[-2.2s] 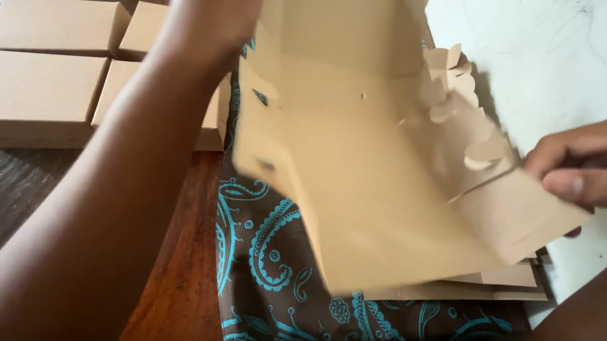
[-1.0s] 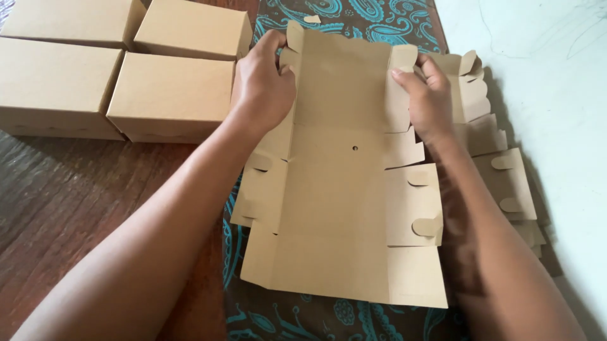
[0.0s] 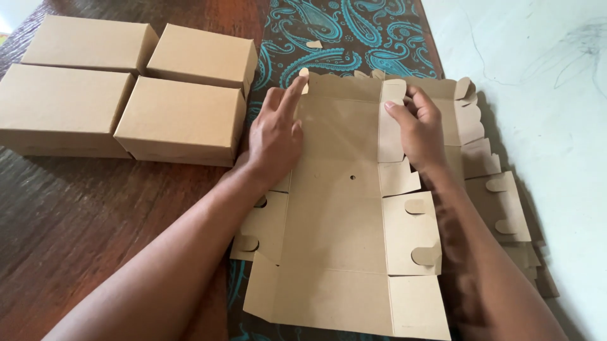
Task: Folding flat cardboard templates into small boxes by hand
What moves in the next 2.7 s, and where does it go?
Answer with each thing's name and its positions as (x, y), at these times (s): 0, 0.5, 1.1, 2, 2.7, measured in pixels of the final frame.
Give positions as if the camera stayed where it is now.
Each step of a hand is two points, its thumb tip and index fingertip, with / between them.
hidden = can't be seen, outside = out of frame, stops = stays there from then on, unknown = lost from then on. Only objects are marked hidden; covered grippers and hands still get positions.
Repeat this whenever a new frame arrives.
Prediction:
brown cardboard box template: (338, 194) (337, 194) (337, 193) (340, 193) (349, 204)
left hand: (295, 126)/(304, 75) (295, 127)/(304, 78) (297, 127)/(306, 77) (302, 116)/(310, 73) (313, 78)/(323, 81)
right hand: (386, 104)/(387, 88) (387, 104)/(388, 86) (388, 104)/(390, 86) (408, 86)/(397, 78) (420, 82)/(408, 63)

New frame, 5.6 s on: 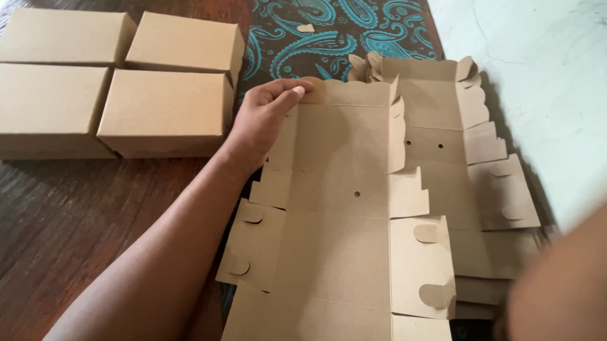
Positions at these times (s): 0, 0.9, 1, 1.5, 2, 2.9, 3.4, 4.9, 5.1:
brown cardboard box template: (340, 208) (347, 200) (345, 198) (333, 198) (327, 194) (340, 164) (333, 135) (336, 153) (349, 155)
left hand: (299, 89)/(312, 85) (281, 72)/(295, 61) (294, 80)/(299, 72) (318, 92)/(324, 102) (315, 91)/(323, 113) (302, 86)/(311, 110) (289, 63)/(340, 94) (291, 98)/(314, 122) (306, 101)/(321, 137)

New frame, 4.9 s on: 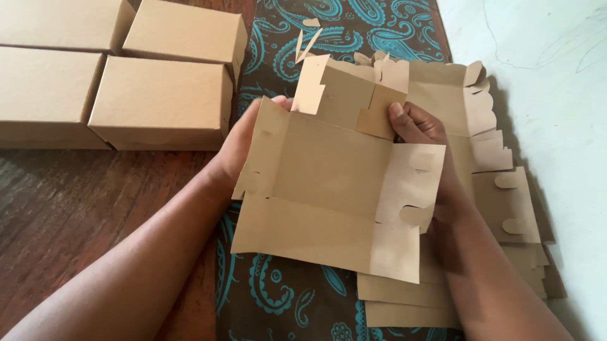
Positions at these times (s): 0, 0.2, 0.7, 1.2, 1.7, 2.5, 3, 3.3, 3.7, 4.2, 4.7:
brown cardboard box template: (337, 156) (350, 158) (355, 155) (358, 139) (355, 120) (347, 78) (349, 74) (345, 87) (327, 197) (327, 198) (338, 190)
left hand: (292, 97)/(314, 123) (308, 101)/(321, 139) (314, 104)/(319, 139) (305, 110)/(307, 141) (310, 116)/(319, 135) (272, 78)/(321, 107) (315, 113)/(318, 135) (304, 130)/(296, 164) (252, 226)/(204, 280) (279, 168)/(270, 173) (273, 133)/(261, 128)
right hand: (392, 103)/(400, 135) (394, 104)/(401, 138) (393, 102)/(397, 142) (388, 110)/(399, 138) (400, 112)/(404, 139) (389, 136)/(393, 145) (382, 143)/(389, 138) (462, 88)/(383, 98) (385, 124)/(388, 90) (370, 126)/(368, 126) (390, 135)/(387, 99)

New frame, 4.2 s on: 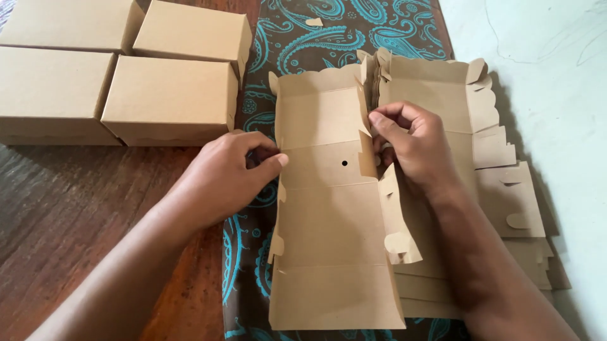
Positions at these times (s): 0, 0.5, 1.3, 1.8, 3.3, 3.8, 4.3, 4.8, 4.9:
brown cardboard box template: (330, 189) (342, 182) (327, 194) (332, 210) (325, 213) (325, 209) (318, 199) (325, 190) (327, 183)
left hand: (283, 159)/(274, 164) (277, 123)/(266, 119) (300, 55)/(302, 60) (305, 82)/(306, 81) (301, 99)/(318, 94) (295, 96)/(310, 87) (309, 95)/(319, 84) (295, 84)/(311, 73) (291, 81)/(307, 68)
right hand: (373, 119)/(371, 119) (393, 127)/(389, 92) (416, 85)/(382, 65) (386, 106)/(383, 74) (375, 113)/(367, 99) (378, 118)/(360, 107) (373, 107)/(378, 80) (372, 125)/(357, 116) (378, 132)/(357, 107)

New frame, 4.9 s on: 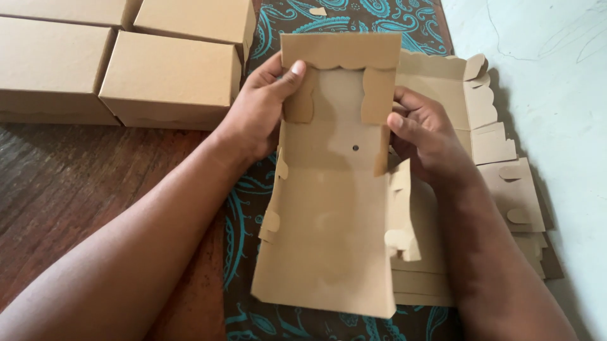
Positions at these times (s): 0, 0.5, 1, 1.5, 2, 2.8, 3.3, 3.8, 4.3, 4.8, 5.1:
brown cardboard box template: (334, 170) (363, 153) (345, 136) (345, 131) (343, 142) (345, 144) (365, 130) (338, 115) (345, 97) (360, 93) (356, 74)
left hand: (302, 65)/(317, 53) (311, 69)/(340, 75) (323, 90)/(337, 74) (317, 86)/(330, 57) (314, 84)/(327, 77) (313, 92)/(327, 81) (331, 110)/(340, 120) (322, 83)/(324, 82) (321, 89)/(332, 98) (291, 101)/(353, 130) (325, 119)/(344, 114)
right hand: (389, 119)/(366, 96) (385, 104)/(383, 91) (390, 95)/(384, 82) (386, 103)/(389, 68) (392, 108)/(382, 83) (383, 106)/(375, 96) (399, 93)/(395, 95) (386, 105)/(378, 99) (387, 94)/(378, 92) (393, 95)/(383, 93) (408, 90)/(383, 86)

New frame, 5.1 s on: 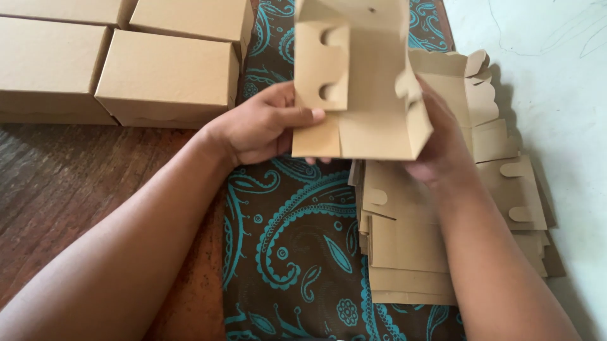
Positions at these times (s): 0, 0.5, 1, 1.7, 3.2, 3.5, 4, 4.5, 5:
brown cardboard box template: (356, 71) (346, 62) (354, 56) (341, 64) (312, 113) (305, 142) (304, 135) (302, 133) (298, 126)
left hand: (325, 117)/(344, 112) (324, 103)/(333, 96) (319, 97)/(327, 88) (313, 90)/(310, 79) (275, 175)/(285, 163) (249, 230)/(276, 210) (270, 202)/(275, 185) (278, 214)/(277, 181) (255, 189)/(269, 173)
right hand: (408, 87)/(383, 84) (377, 112)/(373, 78) (376, 105)/(387, 79) (373, 105)/(383, 71) (377, 187)/(369, 174) (355, 239)/(346, 228) (355, 212)/(352, 185) (331, 226)/(335, 184) (339, 197)/(332, 182)

